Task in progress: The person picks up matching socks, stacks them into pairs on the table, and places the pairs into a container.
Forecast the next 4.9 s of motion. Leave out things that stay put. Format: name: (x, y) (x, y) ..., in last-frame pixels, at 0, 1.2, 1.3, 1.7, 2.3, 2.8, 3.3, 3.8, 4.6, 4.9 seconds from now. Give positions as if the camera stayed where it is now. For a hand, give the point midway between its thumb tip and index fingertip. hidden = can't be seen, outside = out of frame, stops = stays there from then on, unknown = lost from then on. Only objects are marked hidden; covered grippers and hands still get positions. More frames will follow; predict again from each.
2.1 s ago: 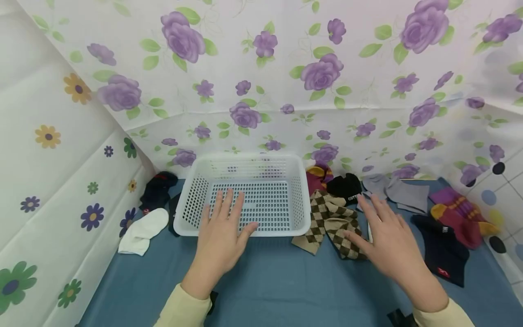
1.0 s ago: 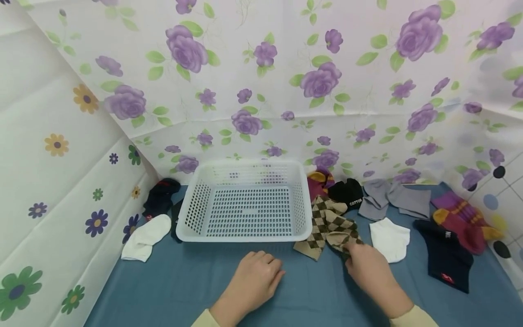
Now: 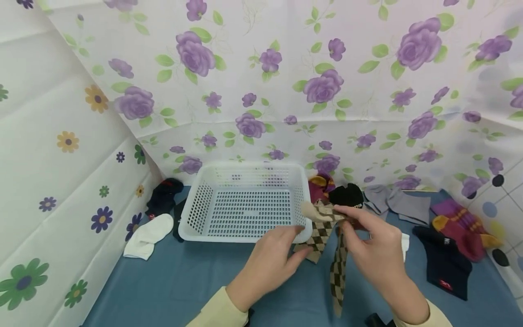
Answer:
brown argyle sock: (339, 259) (322, 230) (319, 230) (312, 221) (302, 236) (298, 245) (300, 263) (299, 276) stops
left hand: (306, 239) (296, 242) (286, 244) (262, 222) (249, 230) (238, 237) (244, 260) (246, 266) stops
right hand: (335, 210) (341, 213) (346, 210) (359, 208) (365, 224) (364, 240) (348, 265) (341, 279) (339, 284) (333, 273)

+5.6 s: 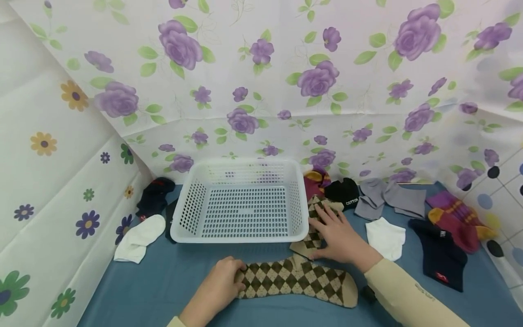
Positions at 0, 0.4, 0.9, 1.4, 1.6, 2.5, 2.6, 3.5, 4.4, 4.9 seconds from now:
brown argyle sock: (312, 232) (315, 227) (322, 225) (341, 222) (349, 222) hidden hidden hidden (340, 261) (339, 256)
left hand: (244, 277) (244, 276) (245, 276) (246, 273) (254, 268) (291, 226) (287, 224) (283, 222) (257, 216) (244, 219)
right hand: (303, 234) (304, 231) (308, 230) (326, 222) (331, 217) (288, 241) (292, 238) (307, 217) (330, 220) (333, 223)

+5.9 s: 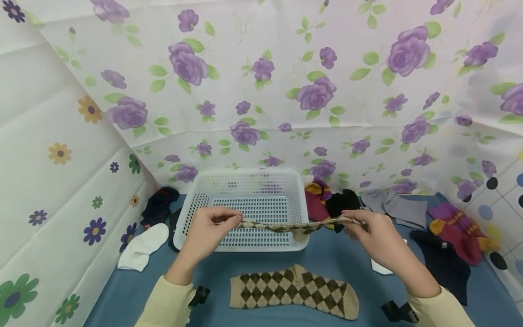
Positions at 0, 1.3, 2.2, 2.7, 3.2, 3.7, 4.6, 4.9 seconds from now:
brown argyle sock: (293, 228) (291, 232) (296, 267) (293, 286) stops
left hand: (239, 215) (234, 233) (241, 267) (240, 283) (238, 288) (237, 283) (242, 289) (241, 282)
right hand: (335, 219) (337, 228) (347, 268) (337, 293) (338, 296) (338, 285) (333, 297) (336, 297)

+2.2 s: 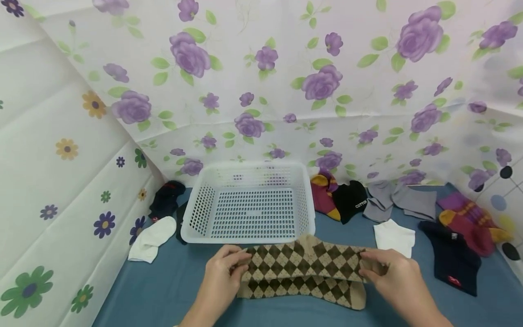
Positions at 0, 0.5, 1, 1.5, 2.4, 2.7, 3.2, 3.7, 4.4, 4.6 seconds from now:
brown argyle sock: (302, 260) (299, 278) (300, 279) (299, 280) (300, 280) (300, 280) (299, 280) (303, 277) (302, 251) (292, 235)
left hand: (248, 260) (247, 275) (245, 279) (243, 275) (249, 281) (248, 274) (244, 280) (250, 278) (239, 243) (229, 231)
right hand: (354, 261) (344, 285) (344, 287) (344, 277) (340, 289) (343, 289) (343, 291) (342, 289) (348, 256) (343, 245)

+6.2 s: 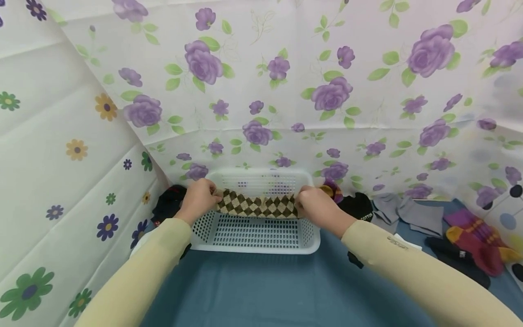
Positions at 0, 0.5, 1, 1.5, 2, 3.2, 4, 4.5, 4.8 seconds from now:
white ankle sock: (409, 243) (409, 243) (409, 243) (409, 243) (409, 243) (409, 243) (399, 250) (383, 258) (356, 263)
left hand: (214, 197) (214, 204) (216, 204) (214, 204) (218, 212) (257, 228) (286, 281) (287, 280) (292, 277)
right hand: (295, 208) (290, 209) (291, 218) (290, 214) (291, 217) (355, 206) (368, 267) (365, 275) (352, 268)

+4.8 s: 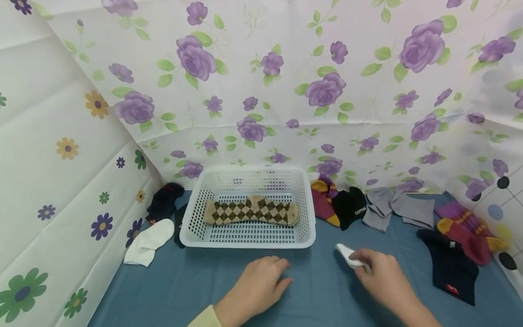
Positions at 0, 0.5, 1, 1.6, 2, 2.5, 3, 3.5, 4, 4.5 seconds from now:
white ankle sock: (351, 256) (314, 251) (305, 247) (311, 260) (302, 242) (307, 264) (314, 265) (311, 274) (306, 279) (305, 282)
left hand: (288, 272) (300, 245) (302, 244) (300, 239) (275, 228) (269, 253) (272, 260) (276, 274) (275, 278) (277, 272)
right hand: (347, 261) (326, 241) (308, 239) (303, 251) (317, 245) (328, 254) (332, 259) (324, 269) (319, 283) (320, 280)

